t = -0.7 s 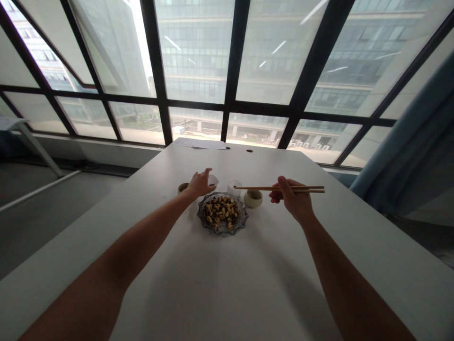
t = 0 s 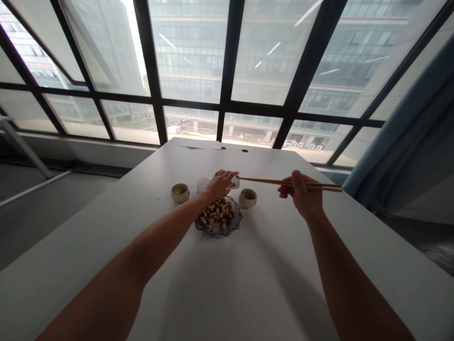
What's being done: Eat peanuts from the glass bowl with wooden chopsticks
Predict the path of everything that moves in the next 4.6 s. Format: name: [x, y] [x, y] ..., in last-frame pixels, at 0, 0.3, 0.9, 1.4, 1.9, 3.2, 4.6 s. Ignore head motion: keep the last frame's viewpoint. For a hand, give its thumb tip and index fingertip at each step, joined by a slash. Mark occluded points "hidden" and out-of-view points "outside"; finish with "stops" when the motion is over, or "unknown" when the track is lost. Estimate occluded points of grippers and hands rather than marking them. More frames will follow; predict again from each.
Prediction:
wooden chopsticks: [289, 184] [294, 185] [288, 191] [294, 189] [247, 209] [252, 202] [247, 206]
small frosted clear cup: [233, 182] [227, 186] stops
left hand: [229, 189]/[239, 175] [227, 190]/[225, 174] [251, 207]/[255, 184] [253, 204]/[251, 184] [190, 187]/[188, 178] [190, 195]/[179, 182] [190, 194]/[179, 182]
right hand: [293, 170]/[284, 182] [287, 172]/[285, 185] [273, 185]/[280, 197] [289, 171]/[284, 191] [240, 198]/[244, 211] [246, 194]/[248, 206] [241, 195]/[243, 208]

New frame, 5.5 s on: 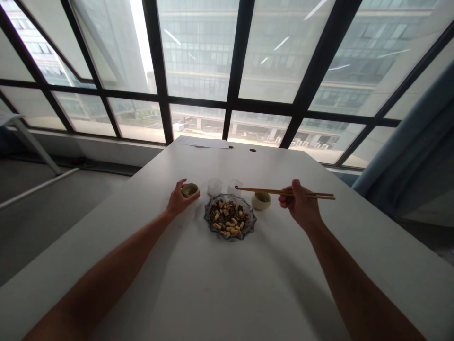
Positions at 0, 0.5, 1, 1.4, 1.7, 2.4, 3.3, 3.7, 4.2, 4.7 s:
wooden chopsticks: [285, 193] [313, 195] [316, 196] [299, 198] [311, 195] [259, 210] [263, 225] [263, 229] [266, 219] [267, 216]
left hand: [197, 194]/[186, 180] [254, 203]/[252, 184] [263, 209]/[263, 193] [262, 209]/[260, 193] [262, 207]/[258, 191] [198, 187]/[194, 177] [200, 188]/[192, 179] [202, 192]/[193, 180] [203, 193]/[194, 180] [205, 197]/[194, 183]
right hand: [296, 179]/[284, 192] [301, 184]/[303, 199] [301, 187]/[306, 203] [286, 194]/[290, 203] [304, 182]/[301, 197] [259, 198]/[256, 209] [263, 217]/[257, 226] [260, 220]/[256, 229] [274, 209]/[264, 218] [277, 205]/[269, 215]

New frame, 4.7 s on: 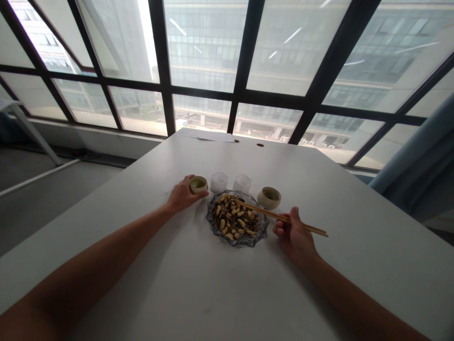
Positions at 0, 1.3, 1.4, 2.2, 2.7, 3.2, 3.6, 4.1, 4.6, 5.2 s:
wooden chopsticks: [281, 218] [284, 218] [283, 217] [285, 219] [292, 213] [293, 197] [286, 202] [292, 205] [275, 205] [286, 208]
green ceramic cup: [199, 186] [192, 183] stops
small frosted clear cup: [219, 182] [219, 182] [219, 182] [223, 176] [229, 177] [225, 177] [220, 178] stops
left hand: [207, 193]/[195, 177] [201, 187]/[187, 174] [203, 185]/[188, 171] [222, 185]/[229, 166] [229, 186]/[235, 166] [227, 183]/[228, 165] [223, 182]/[218, 168] [223, 182]/[216, 170] stops
right hand: [295, 205]/[283, 217] [300, 207]/[282, 216] [300, 207]/[283, 215] [297, 210]/[280, 218] [300, 206]/[284, 208] [300, 178]/[282, 196] [280, 188]/[276, 205] [286, 186]/[280, 207] [267, 195]/[268, 211] [274, 197]/[277, 216]

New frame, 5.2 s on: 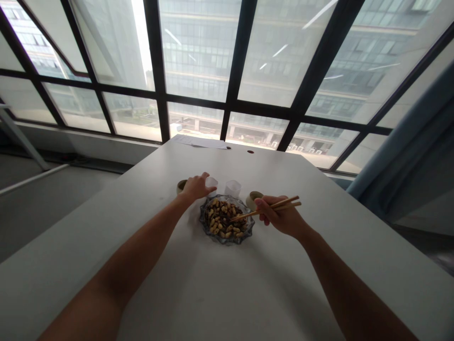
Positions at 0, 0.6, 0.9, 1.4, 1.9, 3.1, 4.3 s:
wooden chopsticks: [265, 209] [269, 200] [260, 207] [254, 209] [258, 209] [260, 209] [262, 207]
left hand: [215, 188]/[208, 176] [195, 190]/[186, 174] [195, 196]/[183, 178] [192, 196]/[188, 178] [192, 193]/[181, 178] [211, 189]/[209, 173] [210, 190]/[207, 178]
right hand: [255, 201]/[259, 216] [273, 181]/[268, 198] [270, 190]/[266, 205] [269, 195]/[262, 208] [268, 196]/[260, 208] [274, 197]/[263, 208] [260, 193]/[255, 208]

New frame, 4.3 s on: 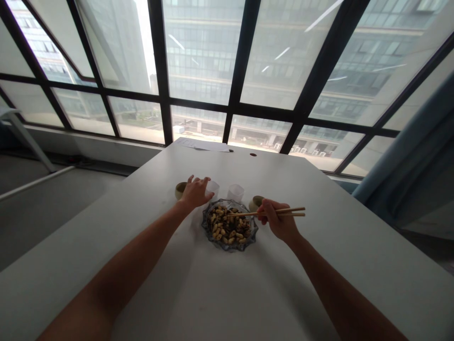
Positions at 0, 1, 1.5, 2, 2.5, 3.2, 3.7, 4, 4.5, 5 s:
wooden chopsticks: [266, 213] [256, 219] [277, 214] [271, 221] [274, 221] [273, 220] [272, 223] [271, 229] [267, 209] [264, 215]
green ceramic cup: [181, 190] [181, 190] [181, 190] [181, 190] [181, 190] [181, 190] [181, 190] [181, 190] [185, 189] [190, 190]
left hand: [213, 193]/[210, 181] [194, 190]/[184, 179] [195, 191]/[185, 181] [195, 191]/[185, 181] [195, 191]/[185, 181] [195, 191]/[185, 181] [195, 192]/[185, 181] [196, 192]/[185, 181] [196, 192]/[185, 181] [197, 198]/[190, 181]
right hand: [264, 198]/[259, 214] [258, 201]/[255, 218] [273, 196]/[271, 215] [259, 214]/[266, 230] [262, 214]/[269, 232] [261, 211]/[266, 227] [257, 219]/[265, 233] [251, 225]/[265, 241] [279, 194]/[272, 209] [276, 203]/[269, 215]

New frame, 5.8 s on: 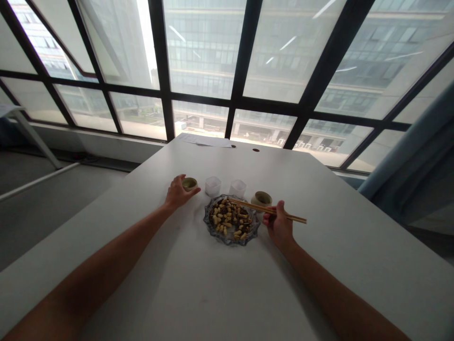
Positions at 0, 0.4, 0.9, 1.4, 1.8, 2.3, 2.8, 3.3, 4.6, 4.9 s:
wooden chopsticks: [266, 209] [268, 212] [269, 212] [309, 195] [322, 198] [318, 197] [293, 207] [277, 206] [283, 247] [283, 239]
left hand: [198, 188]/[186, 175] [218, 187]/[212, 167] [213, 185]/[221, 169] [239, 187]/[234, 172] [268, 209]/[262, 193] [270, 211]/[263, 195] [211, 183]/[209, 174] [197, 188]/[187, 176] stops
right hand: [282, 199]/[271, 209] [283, 201]/[268, 209] [282, 202]/[267, 210] [329, 182]/[308, 194] [326, 183]/[312, 196] [317, 182]/[306, 196] [287, 193]/[283, 208] [279, 194]/[271, 206] [278, 241]/[269, 248] [289, 228]/[275, 236]

